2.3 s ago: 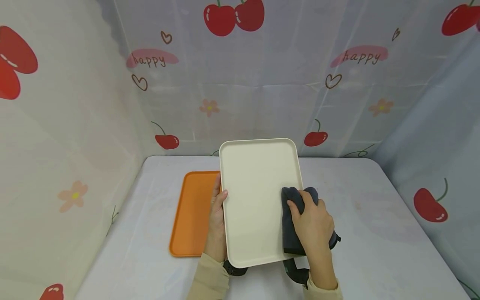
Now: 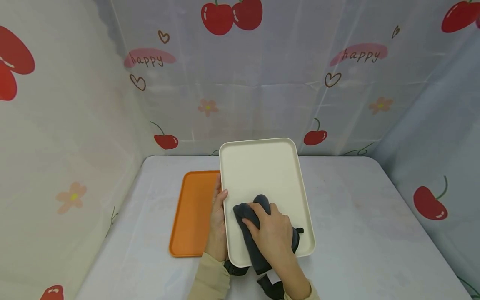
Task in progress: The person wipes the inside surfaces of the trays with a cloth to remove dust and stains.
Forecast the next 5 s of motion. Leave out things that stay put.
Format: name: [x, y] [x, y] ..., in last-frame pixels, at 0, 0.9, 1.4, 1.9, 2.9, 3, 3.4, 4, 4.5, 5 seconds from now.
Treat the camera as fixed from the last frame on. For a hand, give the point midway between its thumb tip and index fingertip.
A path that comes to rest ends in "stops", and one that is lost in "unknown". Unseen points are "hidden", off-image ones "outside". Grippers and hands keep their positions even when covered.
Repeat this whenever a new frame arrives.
dark gray cloth: [263, 232] [303, 228] [303, 229] [299, 230] [255, 244] [254, 244] [256, 244] [276, 238] [306, 237] [307, 238]
right hand: [248, 213] [292, 205] [295, 206] [291, 207] [239, 226] [238, 227] [239, 226] [260, 219] [292, 213] [295, 214]

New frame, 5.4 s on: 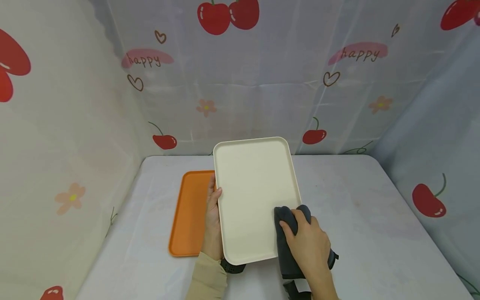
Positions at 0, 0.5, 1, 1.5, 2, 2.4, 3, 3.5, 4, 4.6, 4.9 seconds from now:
cream rectangular tray: [257, 198] [260, 200] [261, 201] [261, 202] [260, 201] [261, 199] [259, 199] [258, 201] [260, 198] [273, 204] [276, 204]
dark gray cloth: [301, 241] [275, 248] [254, 254] [254, 256] [253, 258] [261, 257] [294, 254] [318, 251] [354, 232] [349, 226] [347, 226]
left hand: [220, 180] [222, 181] [223, 182] [223, 182] [222, 182] [222, 182] [221, 182] [222, 183] [222, 181] [242, 182] [247, 181]
right hand: [288, 217] [261, 226] [239, 236] [235, 241] [234, 250] [243, 246] [275, 239] [300, 235] [342, 210] [349, 205] [347, 206]

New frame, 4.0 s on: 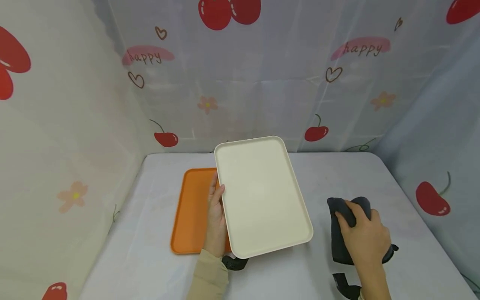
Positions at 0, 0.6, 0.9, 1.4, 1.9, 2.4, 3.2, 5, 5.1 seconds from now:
cream rectangular tray: [261, 195] [275, 201] [277, 202] [281, 204] stops
dark gray cloth: [356, 230] [351, 224] [349, 224] [345, 226] [342, 226] [338, 226] [332, 226] [326, 228] [326, 228]
left hand: [223, 178] [244, 179] [248, 179] [251, 181] [251, 182] [216, 182] [172, 202] unknown
right hand: [344, 208] [351, 203] [349, 204] [346, 206] [341, 205] [337, 205] [330, 205] [324, 206] [323, 206]

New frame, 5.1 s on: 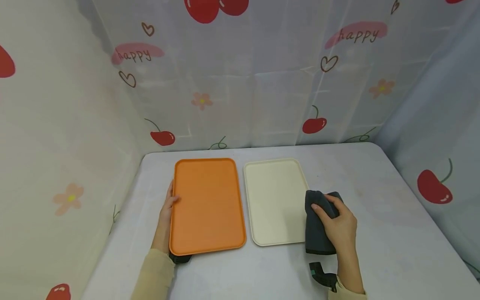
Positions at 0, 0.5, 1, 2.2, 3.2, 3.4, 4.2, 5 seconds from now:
orange rectangular tray: [207, 204] [214, 196] [243, 194] [255, 195] [265, 199] [266, 200] [265, 199] [263, 199]
dark gray cloth: [325, 222] [321, 212] [302, 177] [285, 163] [266, 168] [258, 168] [247, 170] [257, 169]
left hand: [179, 187] [180, 179] [204, 175] [218, 178] [228, 180] [229, 180] [228, 180] [225, 179]
right hand: [321, 200] [320, 190] [300, 155] [281, 139] [260, 142] [250, 143] [237, 148] [248, 146]

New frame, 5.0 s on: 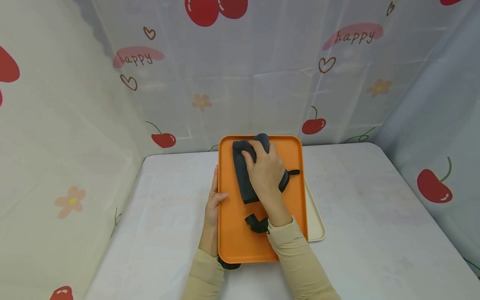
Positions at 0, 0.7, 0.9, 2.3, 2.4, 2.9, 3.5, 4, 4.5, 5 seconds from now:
orange rectangular tray: [263, 198] [258, 196] [253, 194] [257, 194] [257, 195] [257, 194] [260, 196] [261, 197] [260, 196] [254, 194]
dark gray cloth: [257, 168] [277, 167] [285, 167] [276, 168] [274, 168] [254, 172] [240, 177] [243, 177] [257, 176] [276, 175]
right hand: [248, 145] [270, 143] [278, 144] [270, 144] [267, 145] [246, 149] [229, 155] [233, 155] [247, 154] [268, 153]

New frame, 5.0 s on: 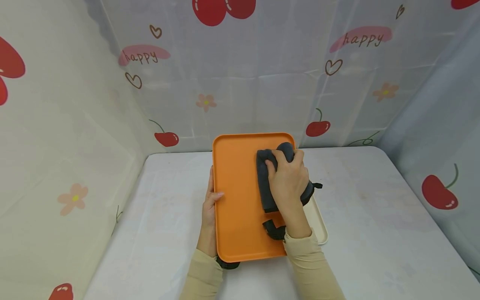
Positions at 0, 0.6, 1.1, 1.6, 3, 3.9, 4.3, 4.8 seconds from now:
dark gray cloth: [281, 178] [295, 179] [290, 181] [269, 184] [247, 188] [285, 186] stops
right hand: [273, 155] [289, 156] [284, 157] [262, 161] [237, 167] [277, 163] stops

